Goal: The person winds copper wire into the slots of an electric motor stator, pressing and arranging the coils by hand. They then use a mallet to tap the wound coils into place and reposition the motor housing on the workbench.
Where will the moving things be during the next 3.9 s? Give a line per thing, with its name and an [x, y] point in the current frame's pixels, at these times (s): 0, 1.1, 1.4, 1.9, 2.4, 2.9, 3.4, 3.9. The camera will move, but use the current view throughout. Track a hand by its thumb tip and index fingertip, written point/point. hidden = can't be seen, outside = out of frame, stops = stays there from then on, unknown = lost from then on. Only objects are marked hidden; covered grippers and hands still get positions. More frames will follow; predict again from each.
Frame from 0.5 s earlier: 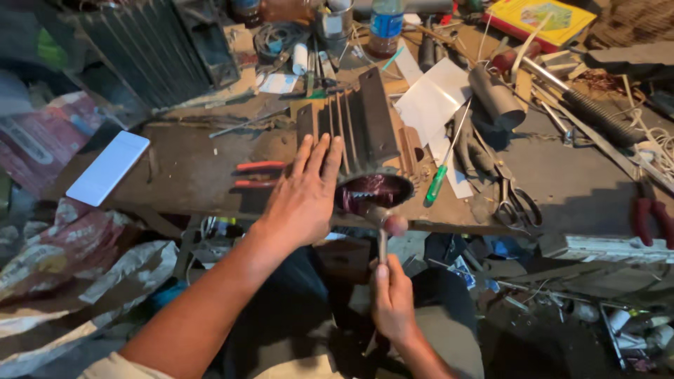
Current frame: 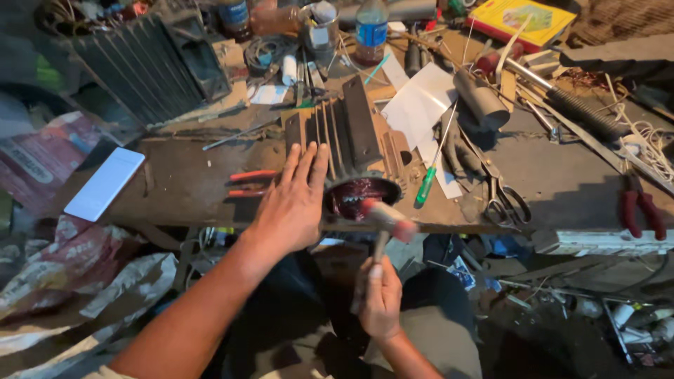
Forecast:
red-tipped mallet with metal handle: [381, 242] [384, 239] [376, 247] [362, 240] [364, 253] [443, 231] [402, 227] [455, 179]
left hand: [309, 210]/[319, 144] [308, 203]/[317, 145] [313, 193]/[318, 145] [317, 192]/[319, 146] [314, 189]/[320, 144] [346, 203]/[339, 129] [346, 178]/[356, 120] [350, 206]/[353, 121]
right hand: [378, 261]/[367, 273] [378, 262]/[373, 278] [376, 268]/[375, 273] [370, 269]/[379, 274] [376, 268]/[380, 275] [450, 261]/[449, 263] [433, 244]/[444, 236] [472, 204]/[484, 205]

